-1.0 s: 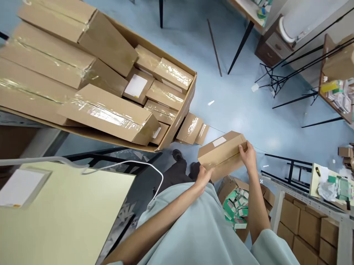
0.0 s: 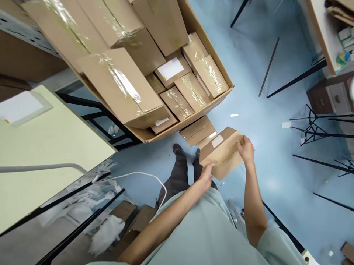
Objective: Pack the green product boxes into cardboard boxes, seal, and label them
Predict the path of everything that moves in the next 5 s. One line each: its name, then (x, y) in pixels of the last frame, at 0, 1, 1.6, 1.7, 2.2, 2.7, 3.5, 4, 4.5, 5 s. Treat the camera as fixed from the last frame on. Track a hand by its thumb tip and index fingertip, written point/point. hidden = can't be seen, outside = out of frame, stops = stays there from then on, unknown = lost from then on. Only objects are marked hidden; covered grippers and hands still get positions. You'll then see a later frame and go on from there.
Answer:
sealed cardboard box with white label: (222, 152) (164, 93) (222, 159) (221, 160) (205, 145) (206, 144) (206, 144) hidden hidden hidden
left hand: (216, 165)/(214, 163) (189, 134)/(191, 128) (213, 170)/(211, 168) (211, 168)/(209, 166) unknown
right hand: (238, 140)/(242, 134) (93, 20)/outside (235, 143)/(240, 141) (233, 147)/(237, 145) (212, 139)/(218, 132) (203, 146)/(211, 140) outside/(41, 263) unknown

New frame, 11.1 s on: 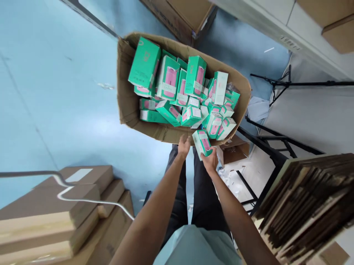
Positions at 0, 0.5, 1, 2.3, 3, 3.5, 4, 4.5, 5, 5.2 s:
green product box: (202, 144) (202, 171) outside outside outside outside outside outside outside outside
right hand: (202, 153)/(209, 149) (200, 191)/(211, 183) outside outside outside outside outside outside outside outside

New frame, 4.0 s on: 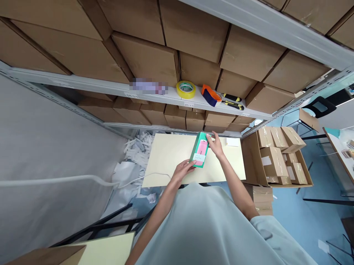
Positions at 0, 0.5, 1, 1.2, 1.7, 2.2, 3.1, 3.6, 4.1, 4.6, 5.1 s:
green product box: (200, 150) (199, 150) (197, 148) (198, 149) (199, 147) (202, 148) (200, 150) (202, 151) (206, 154) (184, 152) (161, 150)
left hand: (196, 161)/(195, 161) (191, 164)/(192, 160) (197, 162)/(188, 156) (192, 159)/(190, 155) (197, 159)/(190, 154) (198, 160)/(198, 157) (201, 165)/(194, 156) (182, 153)/(192, 158) (179, 155)/(192, 156) (164, 170)/(172, 167) (151, 162)/(155, 161)
right hand: (206, 135)/(210, 131) (204, 144)/(210, 132) (198, 147)/(207, 136) (201, 147)/(207, 137) (197, 147)/(208, 135) (203, 148)/(211, 136) (202, 146)/(211, 133) (199, 158)/(205, 148) (206, 165)/(209, 154) (191, 146)/(194, 138) (161, 142)/(162, 135)

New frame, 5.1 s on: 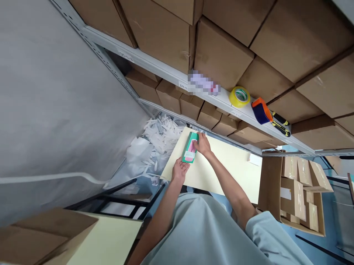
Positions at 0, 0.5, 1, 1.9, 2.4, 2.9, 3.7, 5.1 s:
green product box: (191, 147) (187, 141) stops
foldable cardboard carton: hidden hidden hidden outside outside outside hidden (244, 182)
left hand: (181, 158)/(184, 158) (179, 150)/(182, 150) (160, 161)/(157, 157) unknown
right hand: (195, 140)/(196, 134) (190, 134)/(191, 128) (185, 156)/(189, 146) outside unknown

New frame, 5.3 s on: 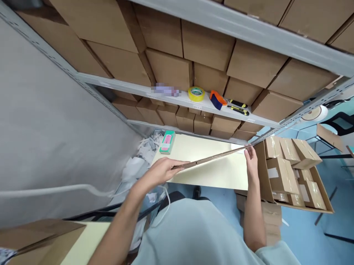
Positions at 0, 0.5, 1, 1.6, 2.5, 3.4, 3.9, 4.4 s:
foldable cardboard carton: (210, 158) (205, 158) (197, 156) (203, 156) (203, 158) (209, 154) (205, 155) (202, 156)
left hand: (185, 169)/(189, 166) (187, 154)/(187, 152) (171, 144)/(155, 138) (182, 142)/(160, 134) (184, 151)/(170, 135) (182, 153)/(185, 139) (180, 154)/(182, 143) (200, 163)/(198, 155)
right hand: (245, 150)/(248, 143) (239, 155)/(240, 155) (235, 154)/(239, 153) (240, 156)/(240, 156) (235, 156)/(235, 161) (232, 153)/(231, 159) (231, 154)/(230, 155) (217, 159)/(218, 160)

